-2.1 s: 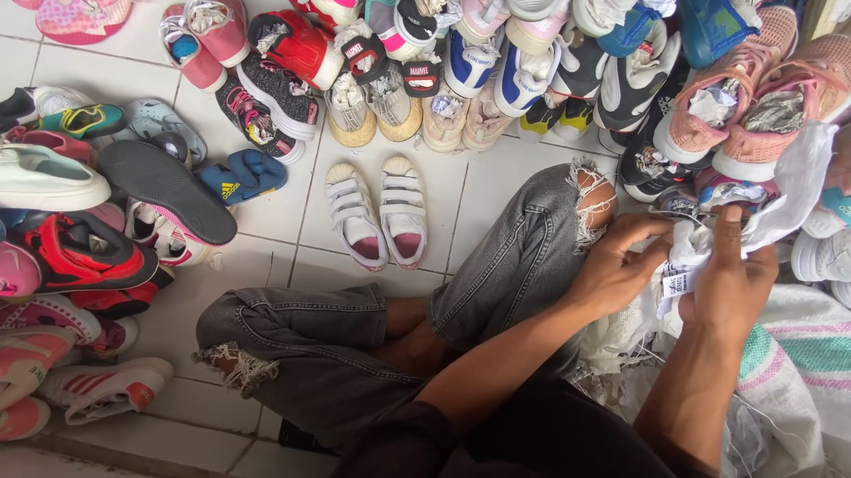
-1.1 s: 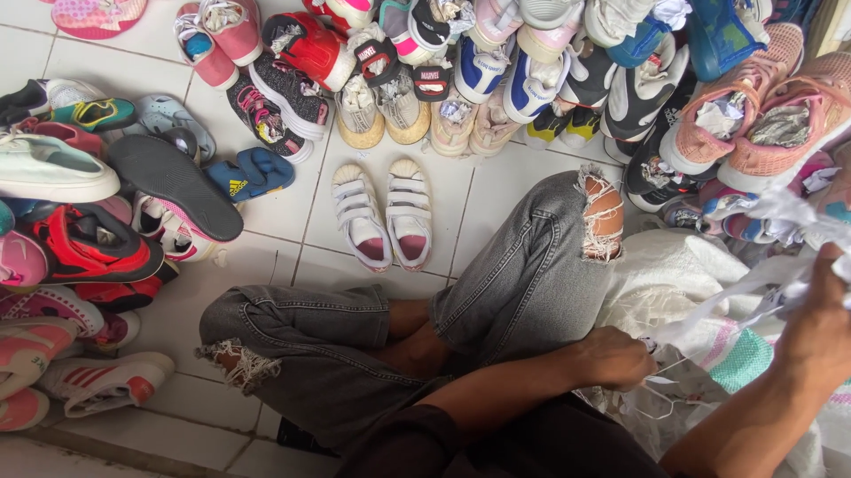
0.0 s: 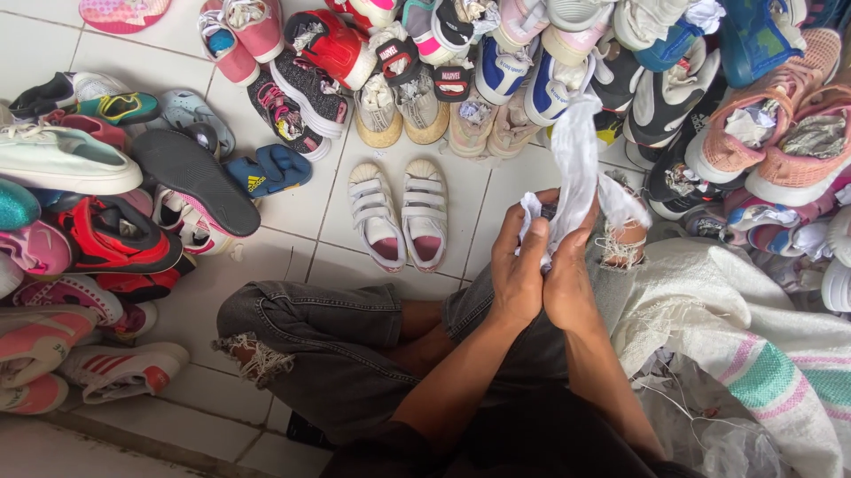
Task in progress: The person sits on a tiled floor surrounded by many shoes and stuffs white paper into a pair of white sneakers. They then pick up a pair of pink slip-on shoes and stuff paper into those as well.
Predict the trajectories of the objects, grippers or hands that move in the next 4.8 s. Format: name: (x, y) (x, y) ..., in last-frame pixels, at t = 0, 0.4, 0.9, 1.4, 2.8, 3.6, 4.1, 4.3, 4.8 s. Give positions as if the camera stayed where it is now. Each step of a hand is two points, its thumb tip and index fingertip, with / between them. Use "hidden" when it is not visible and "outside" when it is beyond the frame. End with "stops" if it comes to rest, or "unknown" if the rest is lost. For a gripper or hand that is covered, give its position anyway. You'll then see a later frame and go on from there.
white crumpled paper strip: (561, 206) (459, 206) (399, 210) (360, 232) (458, 230) (427, 234) (424, 236) (424, 236) (416, 239)
thin white string: (567, 273) (495, 270) (675, 373) hidden hidden hidden hidden hidden hidden
left hand: (546, 218)/(555, 197) (436, 176)/(455, 174) (373, 193)/(389, 190) (340, 209)/(352, 209) (433, 251)/(434, 233) (440, 249)/(414, 221) (434, 248)/(410, 221) stops
right hand: (528, 228)/(575, 194) (526, 286)/(536, 325) (833, 375)/(834, 380) (711, 371)/(725, 375) (469, 192)/(463, 209) (431, 210)/(427, 212) (430, 216)/(422, 213) (426, 217)/(417, 210) (422, 219)/(408, 213)

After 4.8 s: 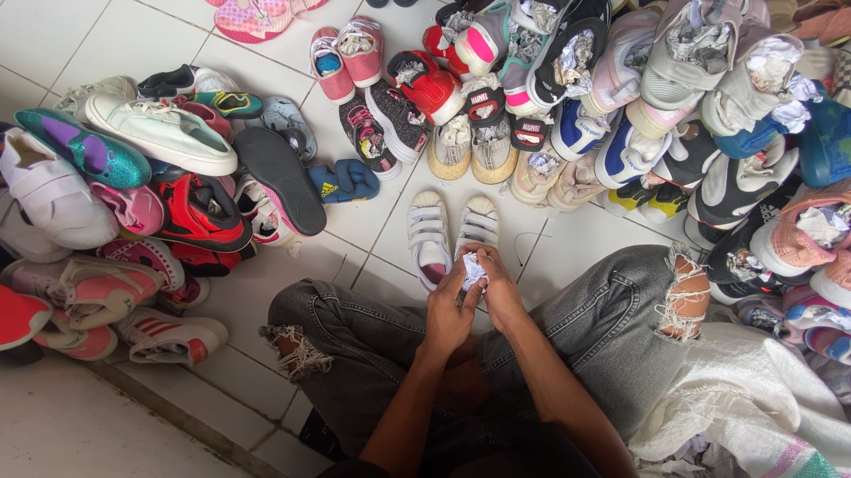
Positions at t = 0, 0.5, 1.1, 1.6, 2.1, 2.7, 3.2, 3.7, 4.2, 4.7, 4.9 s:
white crumpled paper strip: (472, 271) (472, 271) (467, 274) (461, 267) (493, 266) (443, 264) (459, 273) (468, 282) (473, 265) (478, 268) (477, 256)
left hand: (485, 282)/(467, 252) (479, 281)/(464, 253) (478, 281)/(465, 254) (471, 271)/(461, 250) (498, 282)/(489, 253) (445, 272)/(439, 252) (465, 281)/(452, 257) (465, 293)/(464, 270) (476, 279)/(475, 259) (476, 284)/(478, 270) (474, 272)/(480, 263)
right hand: (480, 253)/(467, 245) (478, 255)/(466, 243) (475, 254)/(462, 247) (478, 252)/(460, 240) (493, 247)/(500, 244) (494, 260)/(484, 247) (482, 270)/(479, 256) (481, 260)/(480, 254) stops

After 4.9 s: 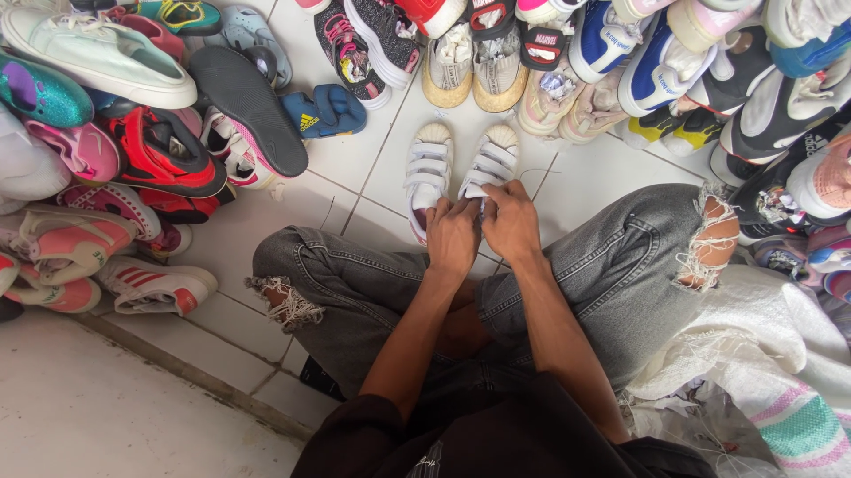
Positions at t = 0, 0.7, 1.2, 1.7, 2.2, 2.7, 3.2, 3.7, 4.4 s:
left hand: (474, 214)/(480, 204) (469, 213)/(474, 197) (473, 203)/(466, 196) (481, 237)/(479, 232) (491, 234)/(482, 226) (487, 229)/(483, 219) stops
right hand: (492, 198)/(484, 187) (498, 206)/(493, 187) (503, 199)/(499, 189) (494, 202)/(492, 192) (637, 357)/(644, 392) (690, 389)/(734, 377) (698, 371)/(732, 367) (682, 367)/(707, 360) (670, 376)/(682, 369)

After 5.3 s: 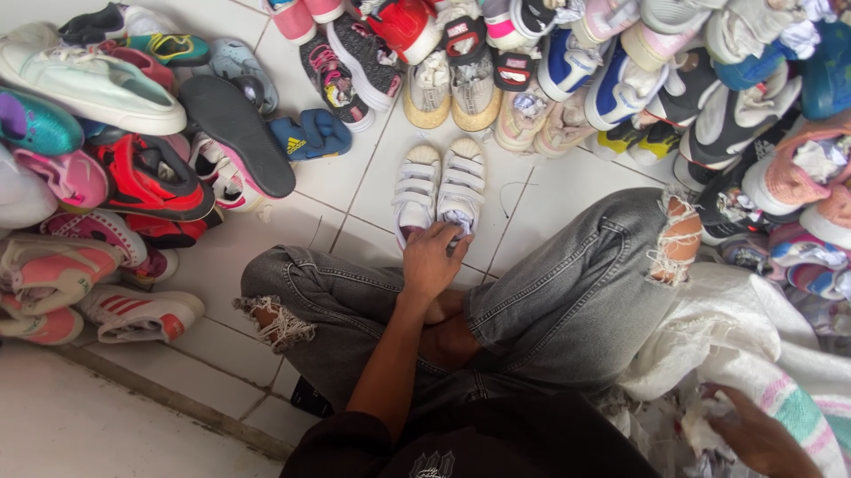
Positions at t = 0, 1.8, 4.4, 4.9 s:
white woven sack with stripes: (745, 343) (745, 343) hidden (754, 323)

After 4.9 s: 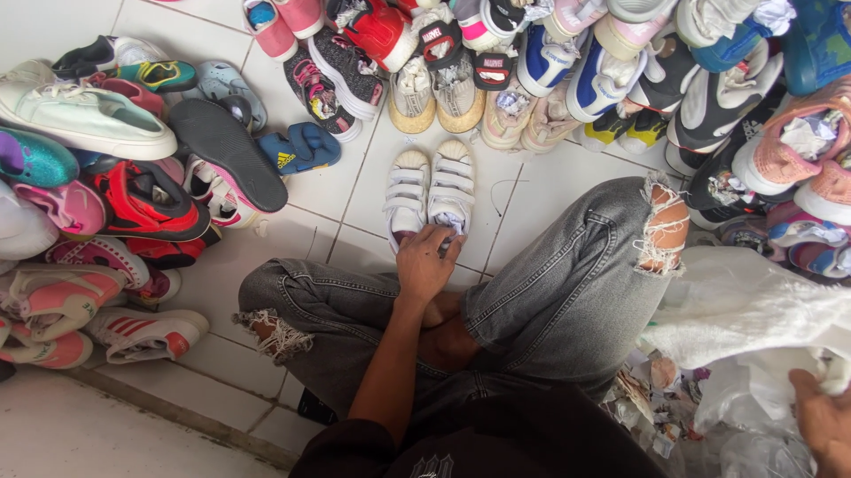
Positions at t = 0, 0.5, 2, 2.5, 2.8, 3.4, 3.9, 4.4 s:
white woven sack with stripes: (751, 312) (700, 305) stops
off-white crumpled paper wad: (827, 372) (779, 409) (702, 305) (615, 271) (551, 259) (478, 243) (385, 227) (354, 237)
clear plastic bag: (758, 398) (737, 428) (711, 395) (647, 313) (580, 290) (483, 281) (440, 268) (680, 355)
left hand: (460, 240)/(454, 235) (535, 278)/(529, 249) (712, 326)/(724, 336) (633, 283)/(630, 257) (557, 301)/(556, 233) (484, 275)/(474, 207) (406, 228)/(401, 217) (361, 228)/(368, 229)
right hand: (792, 374)/(803, 381) (781, 400)/(801, 380) (760, 429)/(782, 357) (644, 313)/(661, 300) (567, 265)/(576, 249) (481, 219)/(486, 228) (460, 232)/(473, 241) (730, 324)/(741, 337)

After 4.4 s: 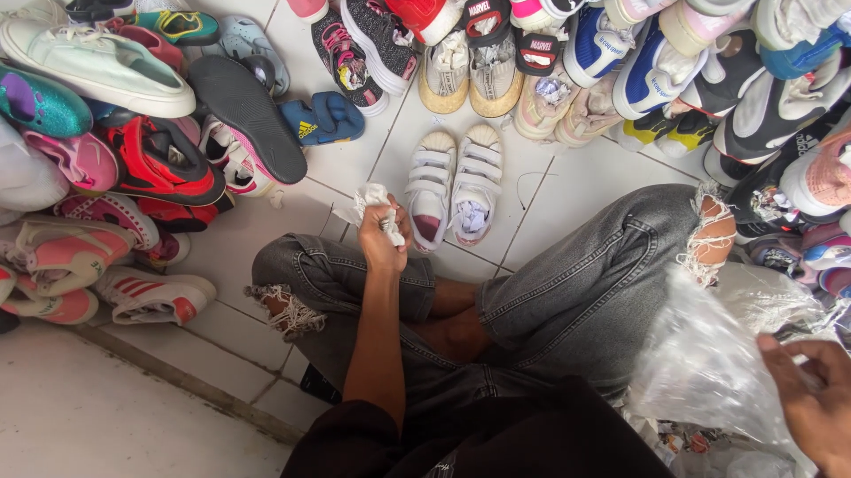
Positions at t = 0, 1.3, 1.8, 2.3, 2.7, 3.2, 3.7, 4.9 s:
off-white crumpled paper wad: (378, 214) (464, 238) (486, 245) (493, 243) (459, 239) (471, 225) (485, 224) (495, 213)
clear plastic bag: (705, 365) (491, 221) (490, 252) (486, 254) (459, 245) (470, 234) (483, 231) (488, 223)
left hand: (385, 205)/(392, 206) (472, 223)/(465, 178) (505, 256)/(454, 184) (492, 254)/(487, 237) (464, 240)/(460, 220) (465, 230)/(477, 217) (461, 224)/(466, 214) (422, 222)/(416, 215)
right hand: (765, 339)/(774, 353) (489, 234)/(494, 202) (481, 275)/(480, 229) (483, 272)/(482, 242) (495, 234)/(472, 194) (471, 235)/(478, 190) (497, 224)/(500, 207) (507, 226)/(516, 199)

